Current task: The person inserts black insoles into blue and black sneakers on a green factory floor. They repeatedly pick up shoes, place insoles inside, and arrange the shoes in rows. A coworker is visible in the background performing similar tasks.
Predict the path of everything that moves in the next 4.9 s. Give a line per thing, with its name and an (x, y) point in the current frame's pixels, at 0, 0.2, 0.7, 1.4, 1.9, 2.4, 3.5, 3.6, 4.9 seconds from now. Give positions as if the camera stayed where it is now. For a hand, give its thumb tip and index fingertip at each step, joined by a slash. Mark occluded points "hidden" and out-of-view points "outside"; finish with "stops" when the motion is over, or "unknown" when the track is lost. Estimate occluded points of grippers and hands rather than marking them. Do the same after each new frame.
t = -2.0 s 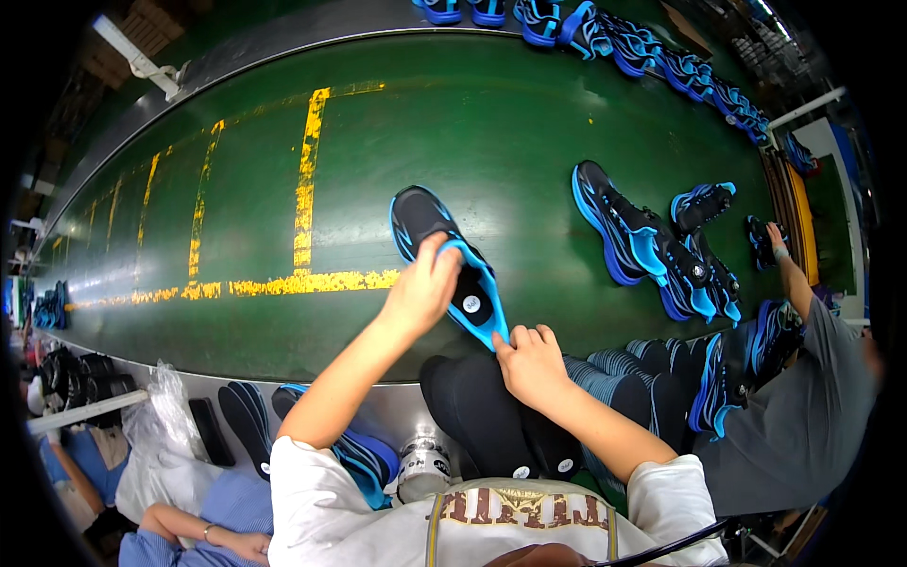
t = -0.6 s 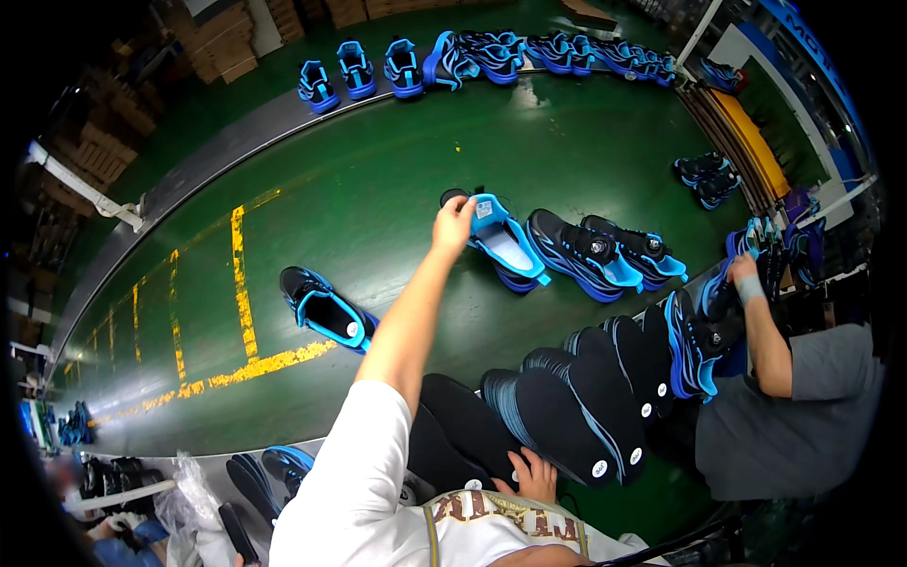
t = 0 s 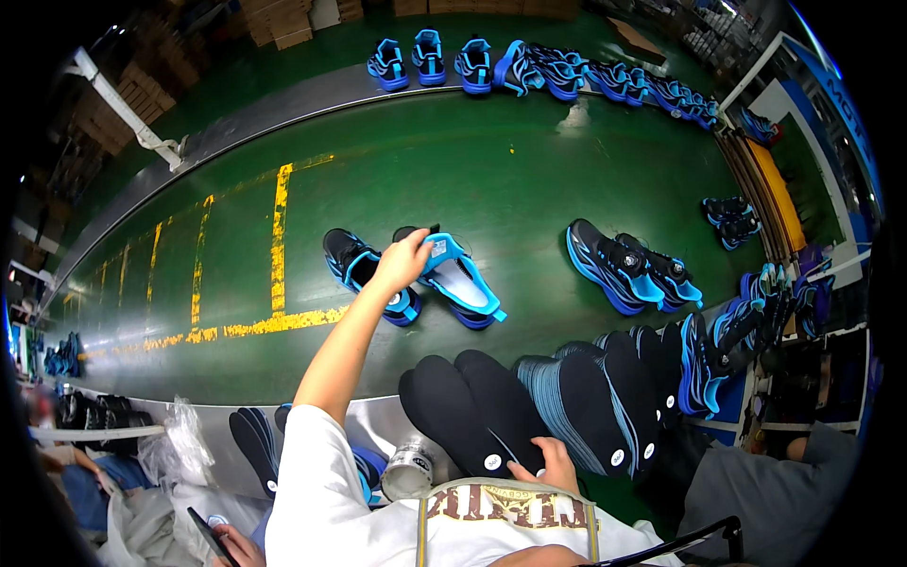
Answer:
black and blue sneaker: (451, 276) (449, 279) (457, 279) (448, 279) (449, 281) (448, 285) (440, 286) (437, 283) (422, 261)
black and blue sneaker: (611, 266) (611, 266) (611, 266) (611, 266) (611, 266) (611, 266) (596, 257) (603, 265) (495, 264)
black insole with blue underside: (503, 408) (522, 402) (469, 282) (459, 286) (462, 292) (462, 295) (439, 290) (434, 285) (436, 266)
left hand: (431, 245)/(423, 231) (449, 250)/(436, 231) (448, 244)/(445, 244) (443, 245)/(438, 253) (442, 249)/(438, 257) (441, 256)/(435, 236) (405, 261)/(406, 250) (401, 257)/(402, 247) (504, 263)/(482, 234)
right hand: (515, 470)/(539, 441) (549, 449)/(553, 436) (480, 303)/(487, 304) (472, 299)/(473, 297) (478, 308)/(482, 305) (477, 321)/(488, 315) (607, 287)/(613, 287) (632, 291)/(637, 288) (540, 446)/(558, 420)

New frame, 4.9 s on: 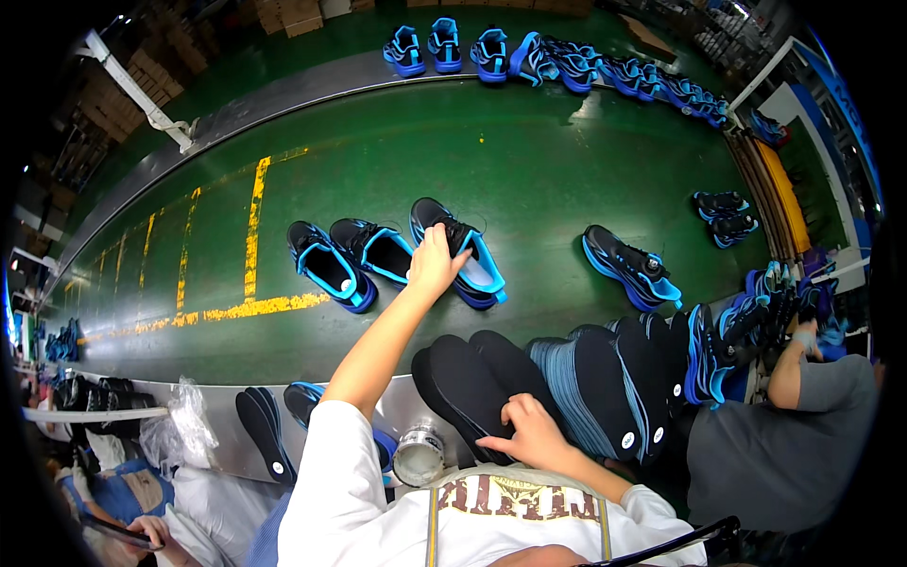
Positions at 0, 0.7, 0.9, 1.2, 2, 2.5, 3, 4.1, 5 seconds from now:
black insole with blue underside: (469, 390) (483, 260) (482, 255) (479, 264) (479, 264) (480, 264) (476, 274) (459, 260) (459, 260)
left hand: (468, 254)/(445, 224) (468, 215)/(465, 240) (469, 217)/(468, 241) (467, 222)/(452, 242) (459, 226)/(451, 246) (456, 225)/(437, 219) (467, 254)/(454, 236) (419, 208)/(425, 213) (627, 259)/(616, 238)
right hand: (488, 443)/(510, 418) (501, 281)/(502, 279) (486, 269)/(487, 266) (485, 295)/(494, 279) (482, 282)/(484, 284) (485, 297)/(490, 291) (512, 313)/(507, 303) (575, 433)/(579, 408) (572, 436)/(589, 410)

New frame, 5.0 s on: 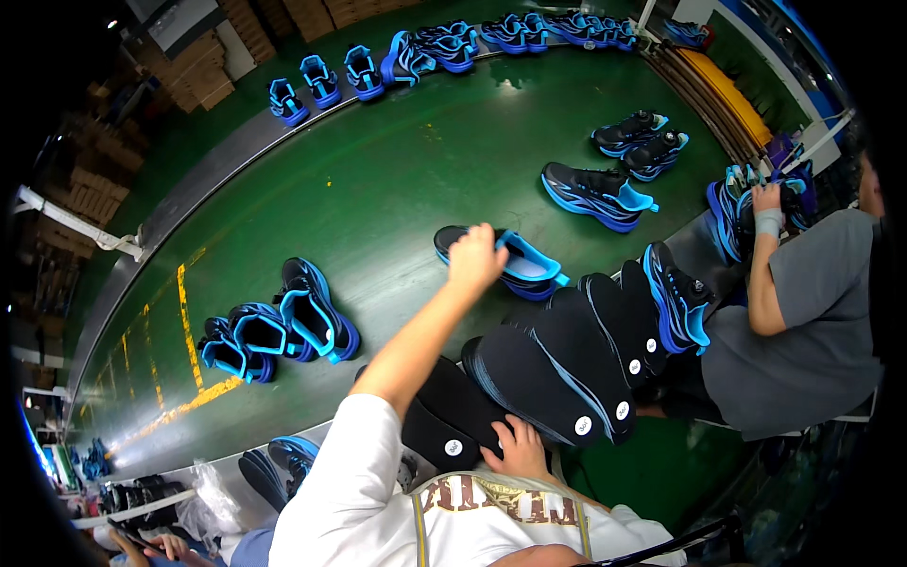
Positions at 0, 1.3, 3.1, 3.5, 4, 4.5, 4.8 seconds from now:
black and blue sneaker: (505, 261) (402, 279) (394, 279) (394, 276) (403, 280) stops
black insole with blue underside: (475, 401) (427, 299) (417, 280) (417, 280) (434, 296) (416, 285) (420, 283)
left hand: (501, 249)/(482, 231) (385, 247)/(387, 257) (377, 252)/(370, 256) (391, 264)/(380, 253) (413, 289)/(402, 281) (388, 271)/(376, 270) (385, 273)/(379, 270)
right hand: (485, 453)/(496, 424) (436, 297)/(447, 307) (435, 300)/(434, 297) (427, 318)/(445, 301) (483, 329)/(471, 320) (611, 216)/(616, 196) (627, 229)/(630, 216)

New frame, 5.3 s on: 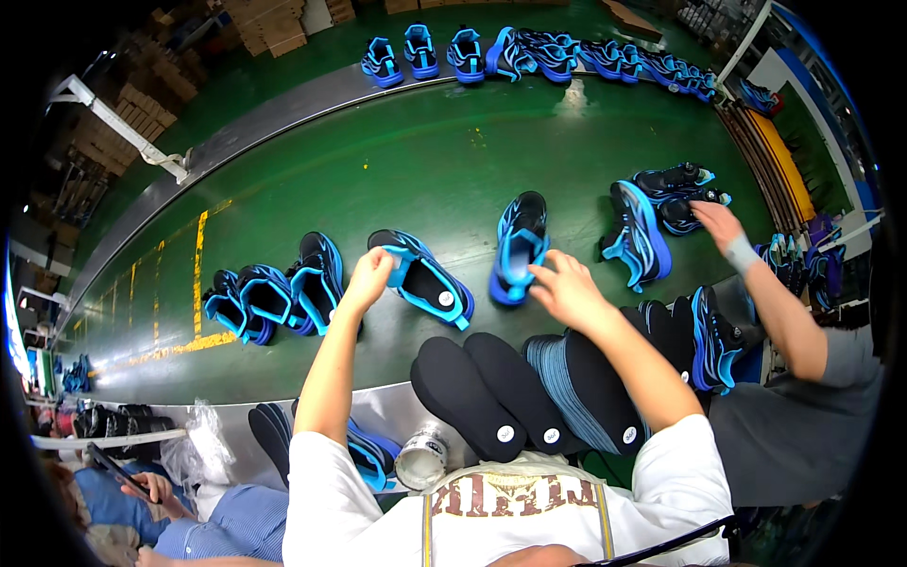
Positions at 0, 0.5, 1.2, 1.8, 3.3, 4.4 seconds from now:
black and blue sneaker: (520, 248) (517, 253) (495, 257) (498, 260) (495, 258) (500, 267)
black insole with blue underside: hidden hidden (547, 348) (518, 267) (504, 264) (525, 293)
left hand: (387, 257)/(389, 264) (436, 224)/(423, 245) (498, 218)/(483, 211) (492, 222)/(484, 241) (491, 228)/(483, 245) (515, 291)/(506, 278)
right hand: (536, 292)/(533, 271) (479, 444)/(496, 412) (577, 374)/(576, 339) (542, 288)/(545, 289) (524, 287)/(522, 283) (571, 330)/(555, 325)

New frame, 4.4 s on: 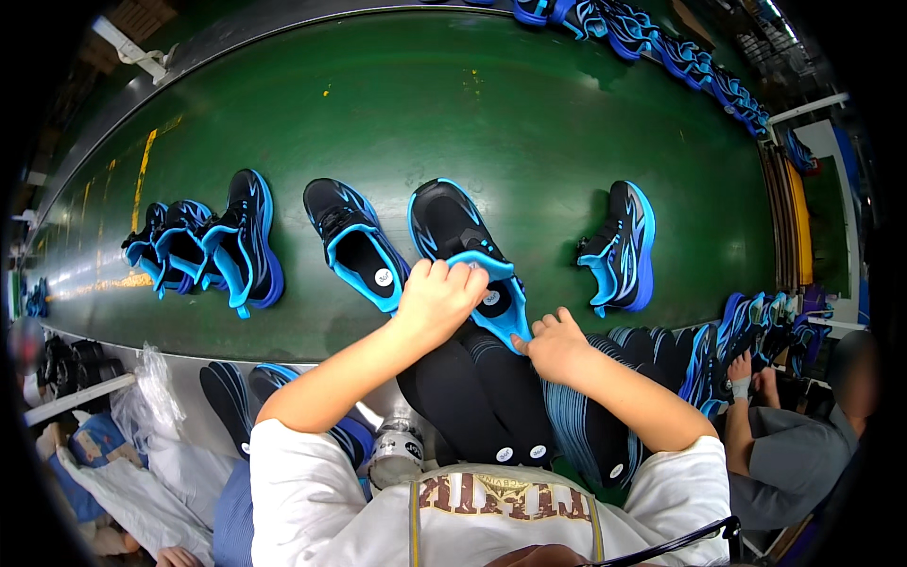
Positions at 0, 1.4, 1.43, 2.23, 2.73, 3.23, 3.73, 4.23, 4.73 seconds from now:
black and blue sneaker: (621, 248) (621, 248) (621, 248) (621, 248) (536, 229) (548, 243) (539, 241) stops
black insole with blue underside: (490, 296) (471, 257) stops
black insole with blue underside: hidden (541, 393) (541, 393) (541, 393) (541, 393) (566, 391) (592, 391) stops
black insole with blue underside: hidden hidden hidden hidden hidden (679, 399) (679, 399) (680, 387) (588, 283)
left hand: (478, 291)/(469, 276) (442, 220)/(430, 219) (443, 219)/(430, 219) (480, 183)/(471, 195) (567, 228)/(551, 197) (565, 208)/(538, 216) (554, 214)/(533, 203) (555, 213)/(530, 198) (553, 210)/(538, 213)
right hand: (537, 350)/(519, 336) (597, 261)/(605, 240) (602, 267)/(612, 244) (539, 437)/(557, 410) (529, 441)/(554, 402) (575, 433)/(574, 425) (615, 446)/(630, 419) (666, 434)/(688, 420) (589, 292)/(591, 291)

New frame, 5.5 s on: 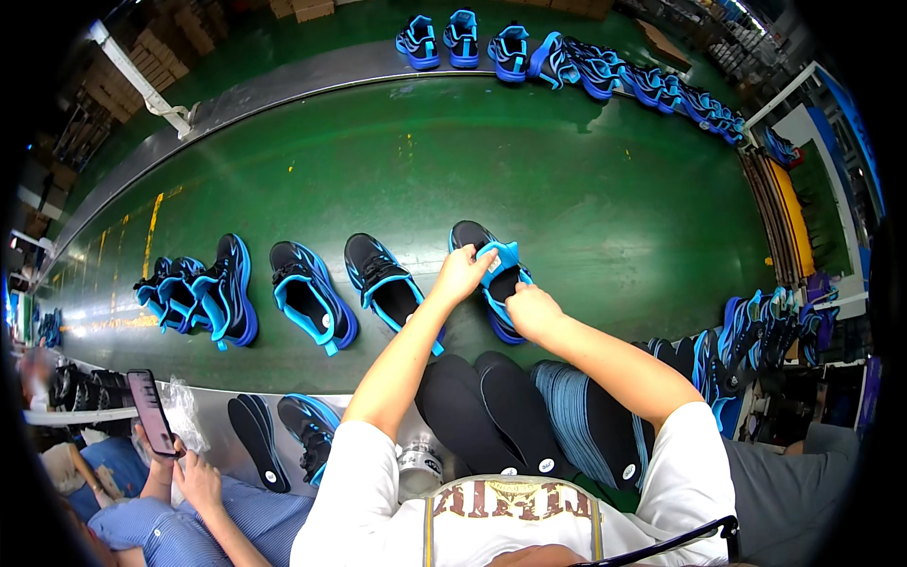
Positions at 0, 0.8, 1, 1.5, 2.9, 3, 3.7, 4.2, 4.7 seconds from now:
black and blue sneaker: (492, 281) (496, 282) (499, 283) (495, 281) (481, 269) (473, 265) (467, 276) (467, 277) (474, 282)
black insole with blue underside: (503, 286) (505, 286) (507, 288) hidden (499, 291) (497, 293) (485, 305) (487, 307) (504, 303)
left hand: (494, 254)/(478, 265) (493, 256)/(478, 266) (495, 258)/(481, 268) (512, 279)/(503, 261) (473, 279)/(482, 267) (505, 315)/(502, 308) (458, 296)/(450, 295) (468, 295)/(464, 292) (496, 274)/(486, 265)
right hand: (520, 314)/(520, 311) (506, 304)/(510, 299) (513, 312)/(512, 307) (482, 297)/(476, 282) (519, 333)/(521, 324) (515, 331)/(521, 330) (513, 337)/(511, 332) (517, 338)/(517, 335) (549, 340)/(549, 339)

